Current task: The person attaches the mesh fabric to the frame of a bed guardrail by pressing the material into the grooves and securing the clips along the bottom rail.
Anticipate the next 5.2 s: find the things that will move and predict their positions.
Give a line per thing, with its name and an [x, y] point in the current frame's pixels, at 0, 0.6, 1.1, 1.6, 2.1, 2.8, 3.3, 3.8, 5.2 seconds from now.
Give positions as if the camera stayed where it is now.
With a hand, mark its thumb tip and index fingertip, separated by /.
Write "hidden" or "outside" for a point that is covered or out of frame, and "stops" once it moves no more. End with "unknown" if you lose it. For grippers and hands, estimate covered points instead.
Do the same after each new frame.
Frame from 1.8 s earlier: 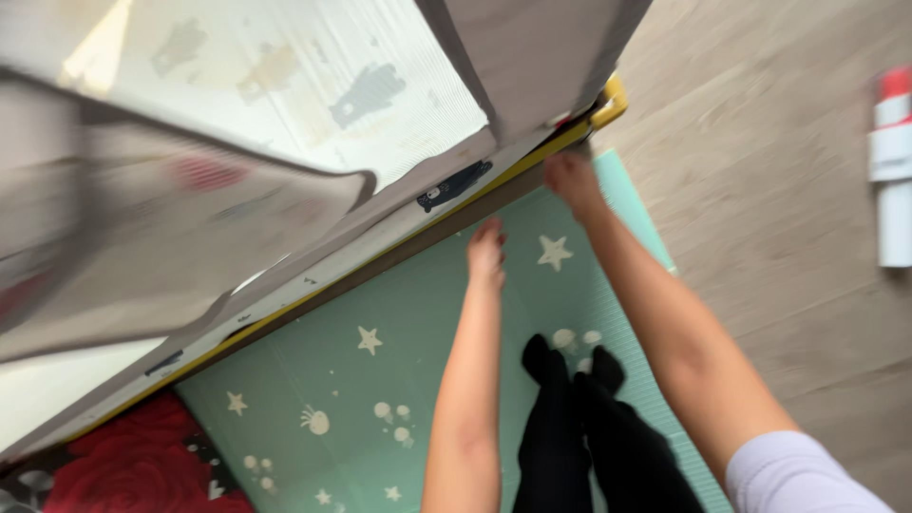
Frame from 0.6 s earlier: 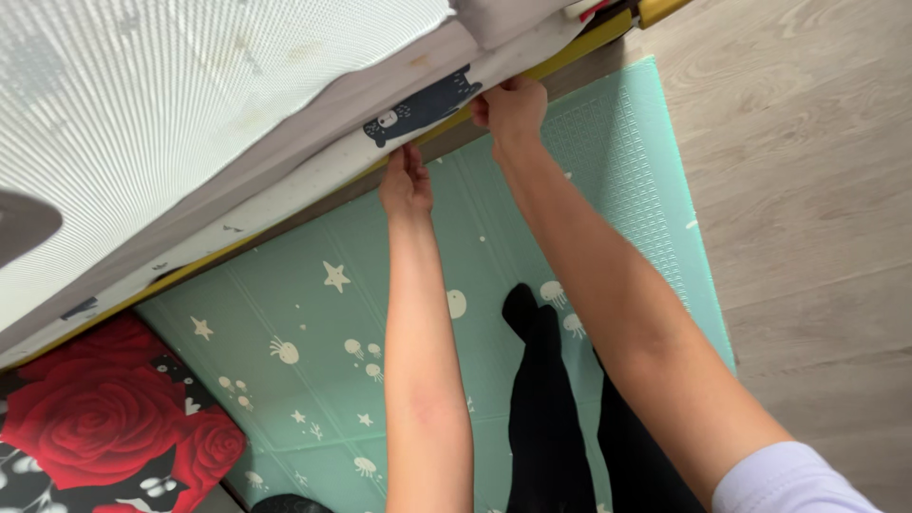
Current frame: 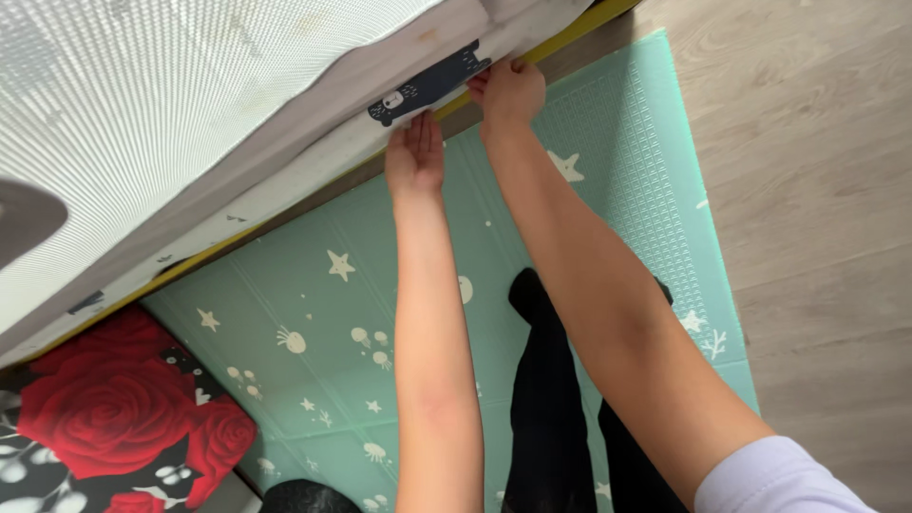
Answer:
bear-print white bed sheet: [396, 105] [399, 102] [392, 106] [394, 108] [402, 105] [391, 107] outside stops
left hand: [392, 129]/[408, 117] [348, 104]/[372, 68] [343, 116]/[369, 64] [321, 140]/[365, 120] [328, 122]/[350, 88] [283, 173]/[301, 150] [466, 122]/[467, 136] outside outside
right hand: [500, 55]/[491, 65] [520, 28]/[466, 28] [546, 33]/[457, 51] [543, 11]/[481, 4] [509, 52]/[470, 64] [554, 76]/[531, 82] [625, 129]/[606, 121] outside outside

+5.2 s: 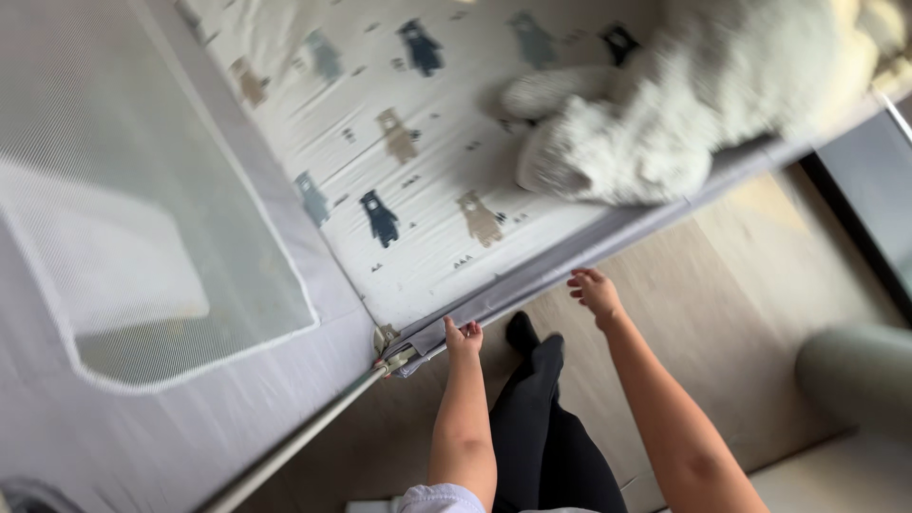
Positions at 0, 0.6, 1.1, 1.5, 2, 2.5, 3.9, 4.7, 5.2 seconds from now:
lavender mesh bed guardrail: [641, 228] [632, 232] [606, 240] [591, 257] [560, 243] [626, 238] [749, 158] [687, 197] [519, 172]
left hand: [436, 306]/[462, 313] [436, 328]/[444, 326] [429, 342]/[433, 341] [368, 383]/[387, 386] [281, 447]/[321, 455] [470, 371]/[504, 364] [869, 197]/[863, 177] outside [540, 339]/[536, 332]
right hand: [579, 276]/[572, 273] [572, 295]/[569, 271] [582, 285]/[591, 267] [613, 286]/[624, 248] [658, 264]/[672, 225] [644, 317]/[683, 262] outside outside [617, 289]/[611, 285]

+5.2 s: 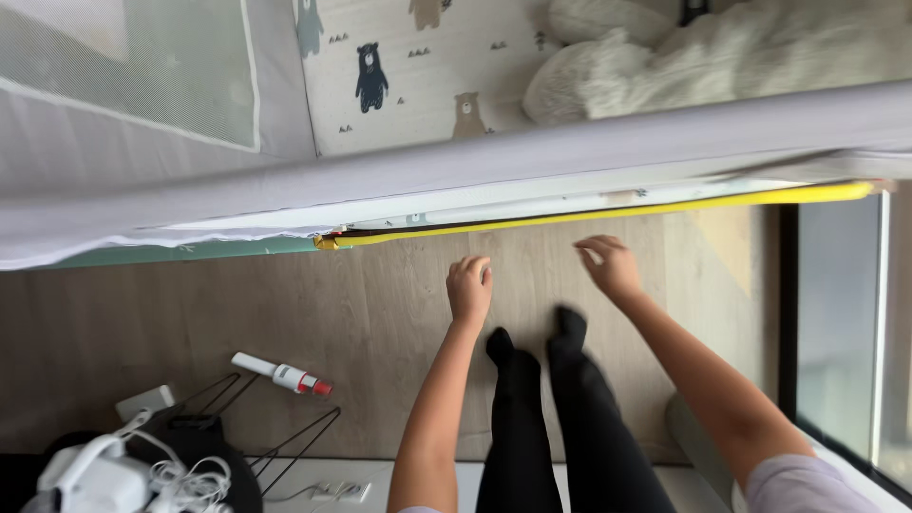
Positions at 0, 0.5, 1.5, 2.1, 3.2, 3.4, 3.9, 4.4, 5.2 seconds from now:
bear-print white bed sheet: [420, 71] [519, 188] [510, 209] [470, 217] [531, 212] [531, 212] [652, 194] [663, 203] [602, 206]
left hand: [489, 269]/[487, 260] [475, 203]/[475, 193] [476, 228]/[480, 225] [430, 236]/[430, 238] [450, 229]/[454, 231] [564, 220]/[567, 223] [614, 204]/[621, 219] [660, 208]/[668, 216] [582, 224]/[585, 223]
right hand: [584, 249]/[580, 242] [531, 200]/[526, 195] [524, 215]/[530, 219] [469, 253]/[468, 227] [613, 227]/[604, 224] [697, 216]/[688, 212] [715, 199]/[703, 208] [780, 190]/[760, 195] [661, 216]/[662, 213]

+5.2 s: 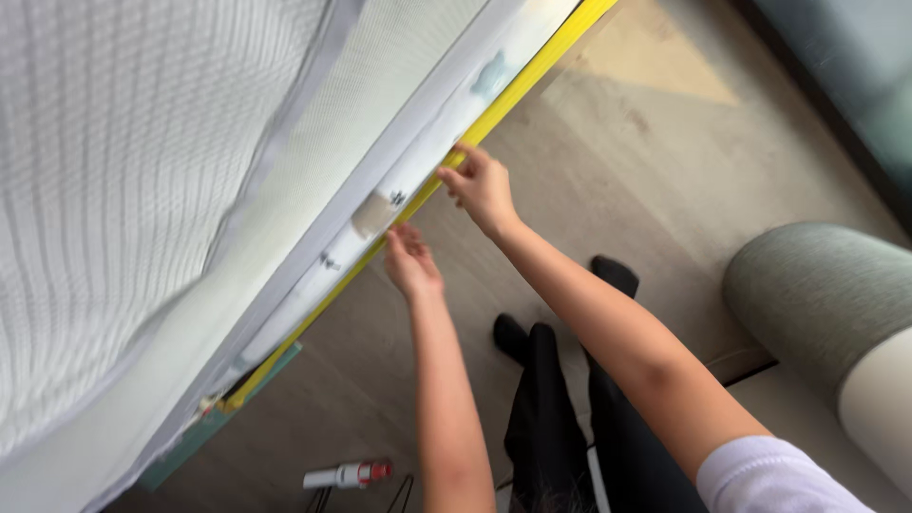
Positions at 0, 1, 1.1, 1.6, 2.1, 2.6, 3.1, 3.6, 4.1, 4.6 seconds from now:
bear-print white bed sheet: [399, 185] [356, 233] [355, 232] [356, 221] [353, 238] [322, 263] [308, 271] [312, 277] [394, 178] [457, 118]
left hand: [390, 228]/[398, 221] [306, 304]/[325, 271] [296, 313]/[317, 271] [280, 330]/[297, 267] [312, 329]/[312, 273] [246, 366]/[254, 312] [256, 352]/[277, 310] [234, 390]/[244, 340] [346, 272]/[371, 245] [348, 224]/[406, 173]
right hand: [450, 160]/[450, 152] [434, 165]/[380, 190] [434, 167]/[373, 184] [411, 183]/[380, 189] [392, 203]/[350, 193] [367, 229]/[327, 239] [273, 296]/[266, 310] [300, 285]/[292, 291] [513, 71]/[458, 70] outside

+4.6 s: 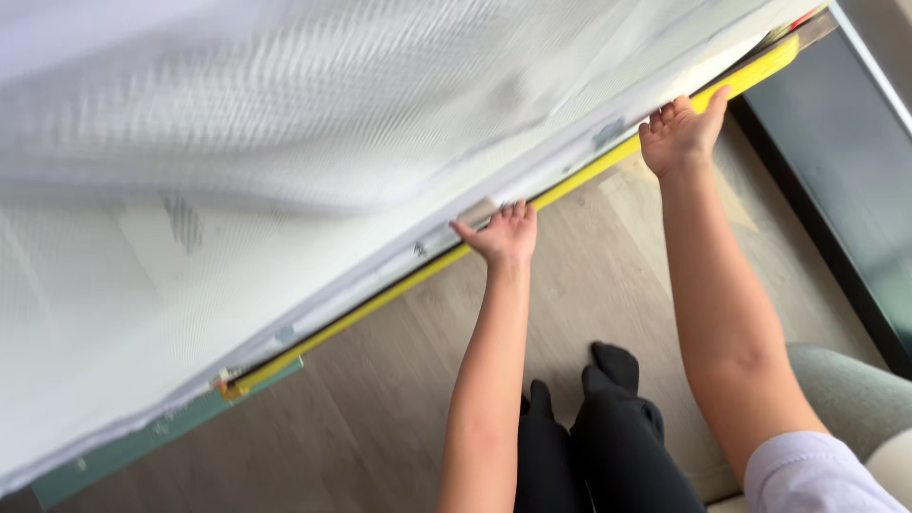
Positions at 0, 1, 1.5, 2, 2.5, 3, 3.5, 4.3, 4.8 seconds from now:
bear-print white bed sheet: [542, 174] outside stops
left hand: [450, 221]/[503, 197] [314, 475]/[341, 448] outside outside outside outside outside outside outside
right hand: [718, 94]/[649, 86] [391, 355]/[377, 354] [293, 429]/[297, 412] outside outside outside outside outside outside

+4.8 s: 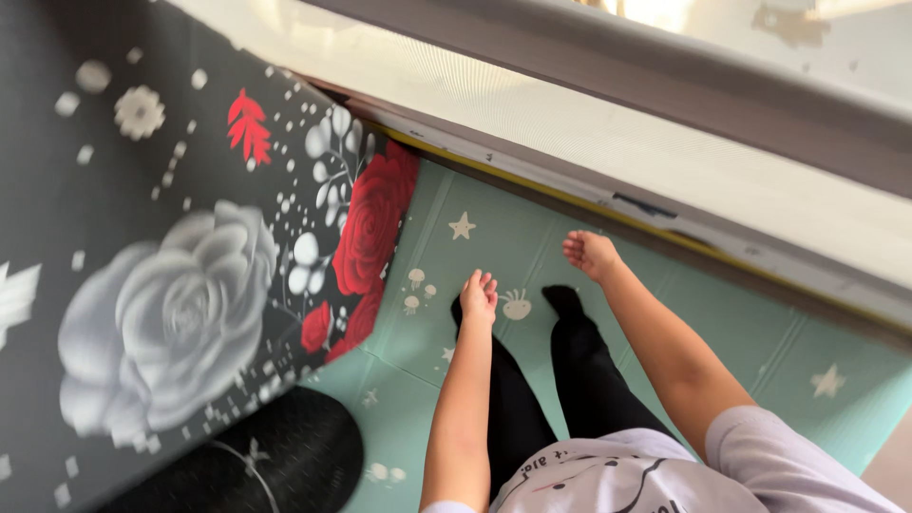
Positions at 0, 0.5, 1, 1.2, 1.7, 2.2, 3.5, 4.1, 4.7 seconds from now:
bear-print white bed sheet: [584, 188] [584, 188] [530, 175] [532, 175] [525, 174] [524, 168] [525, 169] [510, 164] [527, 173]
left hand: [479, 269]/[482, 270] [483, 203]/[484, 206] [502, 166]/[509, 174] [502, 167]/[505, 175] [482, 215]/[480, 212] [499, 162]/[505, 168] [502, 167]/[504, 177] [500, 172]/[503, 179] [494, 171]/[501, 173]
right hand: [578, 232]/[570, 235] [551, 207]/[543, 207] [552, 182]/[546, 184] [549, 185]/[548, 191] [547, 194]/[542, 200] [554, 176]/[548, 184] [533, 206]/[543, 211] [516, 175]/[511, 174] [565, 189]/[561, 189]

